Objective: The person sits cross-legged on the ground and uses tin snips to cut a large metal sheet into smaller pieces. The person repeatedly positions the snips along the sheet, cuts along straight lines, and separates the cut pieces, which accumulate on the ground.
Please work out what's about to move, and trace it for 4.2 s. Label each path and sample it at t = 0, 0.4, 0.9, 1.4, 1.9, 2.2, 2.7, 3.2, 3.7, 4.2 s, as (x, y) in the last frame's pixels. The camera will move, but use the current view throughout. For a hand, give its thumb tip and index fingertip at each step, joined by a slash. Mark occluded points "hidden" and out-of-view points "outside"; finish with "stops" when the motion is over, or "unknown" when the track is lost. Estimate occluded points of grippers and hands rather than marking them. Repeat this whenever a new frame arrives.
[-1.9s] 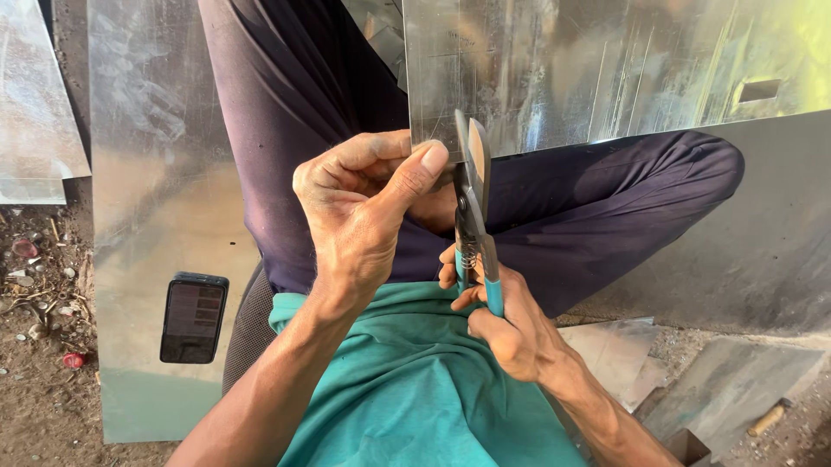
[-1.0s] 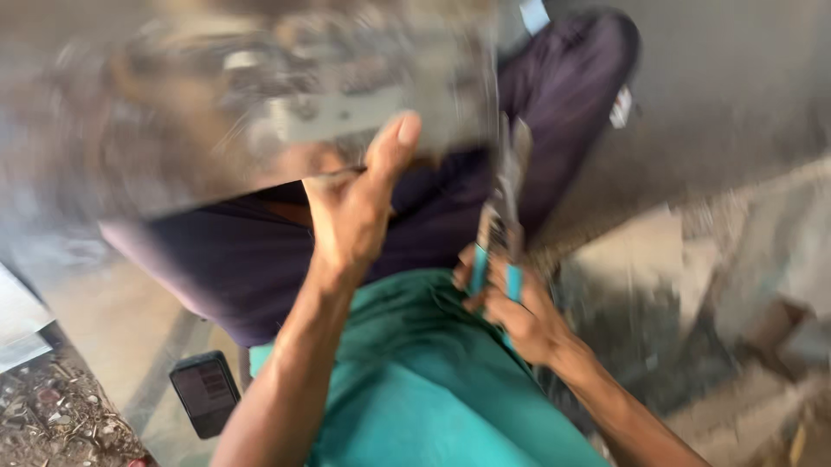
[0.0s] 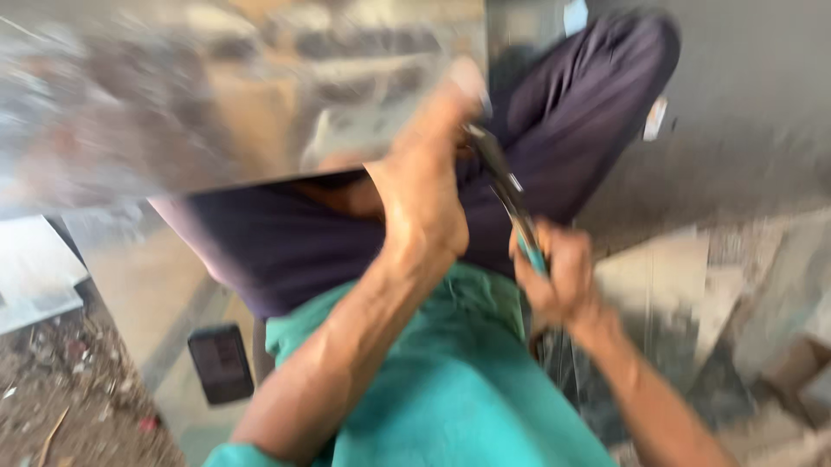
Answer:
tin snips with teal handles: (512, 201) (496, 204) (415, 207) (420, 195) (454, 222) (516, 217) (519, 192) (537, 206) (466, 180) (412, 209)
large shiny metal sheet: (234, 91) (176, 88) (395, 21) (388, 18) (306, 34) (305, 57) (314, 69) (238, 34) outside outside
left hand: (447, 118)/(431, 99) (74, 147)/(48, 112) (297, 143)/(299, 129) (310, 149)/(311, 137) (207, 48)/(265, 134) (484, 125)/(483, 116) (501, 133)/(478, 109) (531, 123)/(497, 92) outside outside
right hand: (525, 254)/(521, 246) (502, 271)/(495, 274) (431, 305)/(398, 257) (444, 278)/(423, 257) (492, 302)/(455, 269) (498, 303)/(478, 250) (504, 264)/(490, 251) (532, 268)/(524, 264) (476, 259)/(466, 256) (448, 283)/(438, 278)

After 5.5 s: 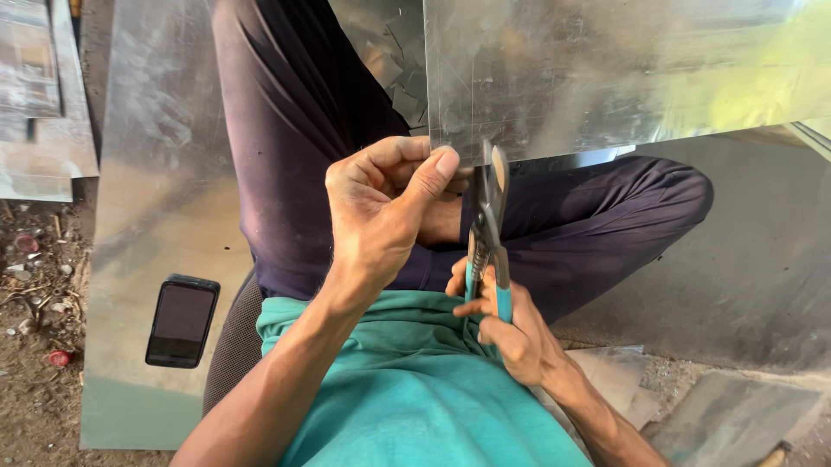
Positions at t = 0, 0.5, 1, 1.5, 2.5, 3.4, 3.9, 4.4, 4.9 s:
tin snips with teal handles: (487, 236) (486, 226) (504, 252) (534, 256) (536, 258) (496, 249) (491, 232) (521, 266) (546, 250)
large shiny metal sheet: (623, 71) (605, 102) (483, 86) (386, 87) (353, 71) (618, 114) (614, 124) (447, 82) (403, 84)
left hand: (443, 155)/(443, 147) (443, 160)/(442, 153) (442, 106)/(443, 120) (555, 197)/(533, 152) (572, 217)/(556, 196) (458, 167)/(459, 156) (459, 174)/(460, 166) (489, 98)/(463, 163) (564, 198)/(552, 161)
right hand: (487, 329)/(453, 277) (487, 299)/(472, 282) (523, 322)/(498, 286) (505, 325)/(498, 272) (529, 315)/(527, 306) (492, 337)/(463, 287) (489, 306)/(475, 290) (531, 338)/(503, 298) (514, 317)/(505, 267)

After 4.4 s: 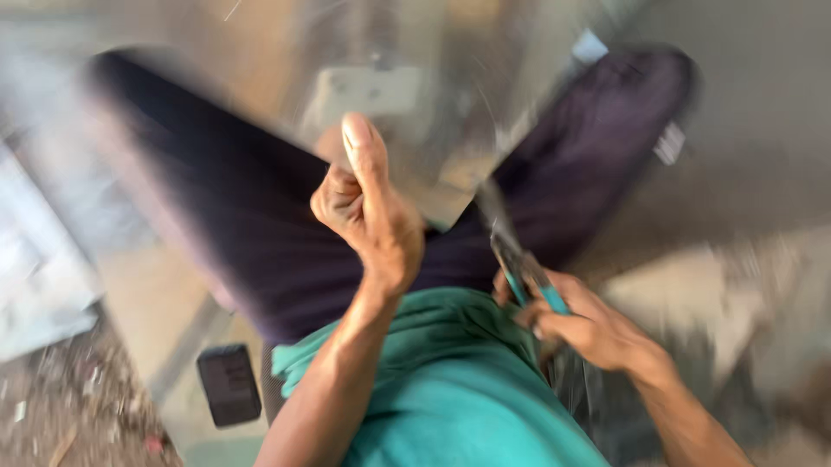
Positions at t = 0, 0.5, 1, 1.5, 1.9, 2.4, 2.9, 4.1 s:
tin snips with teal handles: (508, 246) (537, 220) (545, 219) (541, 224) (505, 237) (429, 224) (443, 231) (520, 210)
large shiny metal sheet: (377, 78) (387, 88) (412, 74) (348, 80) (462, 70) (449, 62) (444, 78) (346, 108)
left hand: (380, 96)/(385, 169) (531, 163)/(509, 126) (558, 125)/(532, 109) (364, 143)/(356, 121) (342, 148)/(346, 139) (346, 192)/(346, 181) (310, 87)/(315, 136) (499, 158)/(446, 112)
right hand: (532, 323)/(498, 284) (513, 302)/(496, 250) (540, 270)/(539, 262) (553, 282)/(549, 279) (508, 317)/(488, 300) (456, 313)/(418, 267) (469, 298)/(465, 300) (510, 275)/(503, 269)

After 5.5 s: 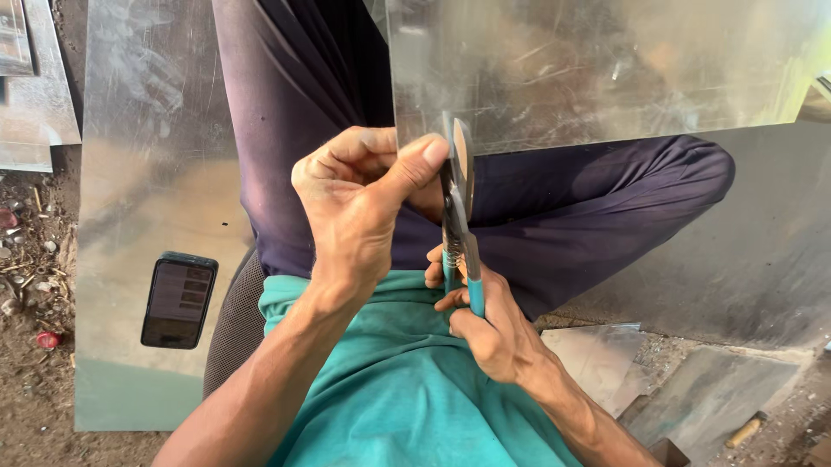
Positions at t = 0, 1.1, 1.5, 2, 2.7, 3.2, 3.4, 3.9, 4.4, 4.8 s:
tin snips with teal handles: (458, 223) (549, 235) (555, 218) (558, 226) (513, 210) (511, 221) (531, 238) (480, 196) (484, 191) (512, 234)
large shiny metal sheet: (597, 71) (385, 34) (388, 47) (380, 30) outside outside outside outside outside hidden
large shiny metal sheet: hidden hidden hidden hidden outside outside outside (645, 30) (637, 37) (523, 37)
left hand: (428, 150)/(421, 145) (568, 144)/(561, 135) (571, 155)/(557, 132) (589, 136)/(565, 132) outside unknown
right hand: (459, 319)/(430, 259) (516, 304)/(505, 250) (527, 292)/(518, 248) (565, 279)/(563, 268) (503, 282)/(495, 277) (495, 290)/(486, 286) (499, 303)/(488, 298) (471, 297)/(441, 237) (477, 267)/(470, 264) (525, 305)/(502, 272)

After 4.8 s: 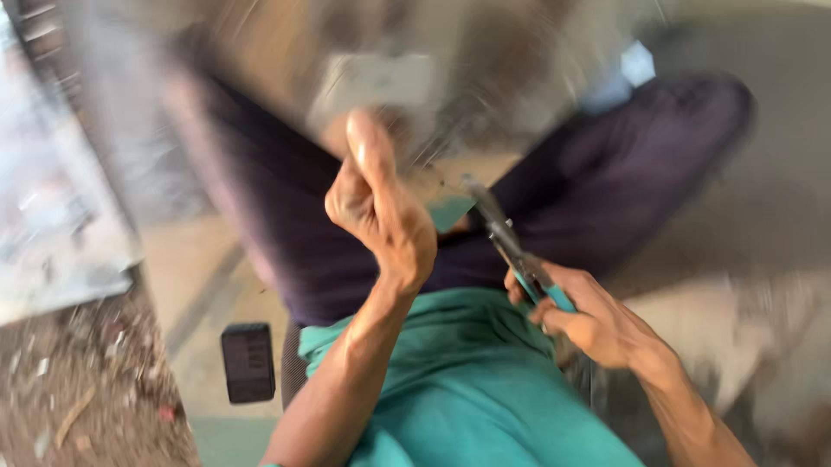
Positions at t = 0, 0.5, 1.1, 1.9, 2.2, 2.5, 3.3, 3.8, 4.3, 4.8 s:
tin snips with teal handles: (509, 246) (546, 237) (576, 228) (468, 264) (441, 234) (450, 228) (541, 232) (544, 226) (564, 230) (476, 241)
large shiny metal sheet: (441, 78) (392, 111) (395, 99) (525, 84) (523, 78) (524, 79) (390, 107) (411, 107) (373, 92) (447, 65)
left hand: (382, 107)/(410, 147) (532, 179)/(480, 127) (570, 131)/(538, 130) (359, 190)/(357, 177) (372, 180)/(370, 170) (374, 175)/(366, 171) (544, 150)/(530, 139) (564, 152)/(549, 139) (521, 189)/(502, 155) (308, 159)/(332, 163)
right hand: (536, 316)/(508, 286) (529, 319)/(513, 267) (586, 278)/(585, 277) (484, 345)/(455, 301) (449, 327)/(420, 277) (460, 308)/(449, 297) (517, 312)/(503, 262) (525, 286)/(517, 285) (554, 290)/(548, 286) (484, 318)/(470, 301)

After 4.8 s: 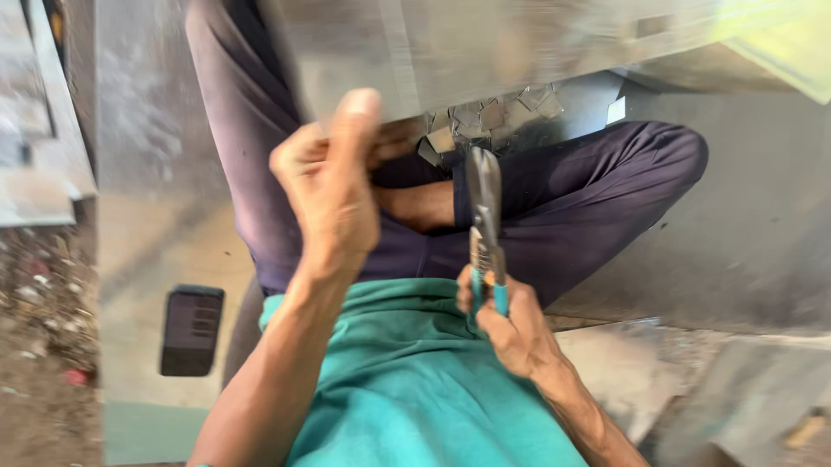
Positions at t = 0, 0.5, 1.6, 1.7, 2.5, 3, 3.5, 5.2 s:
tin snips with teal handles: (486, 236) (449, 189) (554, 236) (540, 239) (575, 246) (504, 238) (469, 210) (528, 223)
large shiny metal sheet: (519, 45) (537, 37) (436, 80) (444, 87) (435, 51) (569, 71) (570, 75) (452, 51)
left hand: (362, 108)/(380, 120) (377, 122)/(386, 111) (556, 162)/(548, 149) (561, 162)/(552, 151) (613, 132)/(588, 106) (423, 131)/(418, 114) (419, 147)/(421, 134) (559, 123)/(550, 128)
right hand: (482, 313)/(468, 295) (454, 284)/(428, 237) (517, 308)/(503, 261) (518, 307)/(506, 257) (566, 280)/(562, 277) (500, 302)/(487, 290) (474, 292)/(449, 252) (547, 271)/(554, 272)

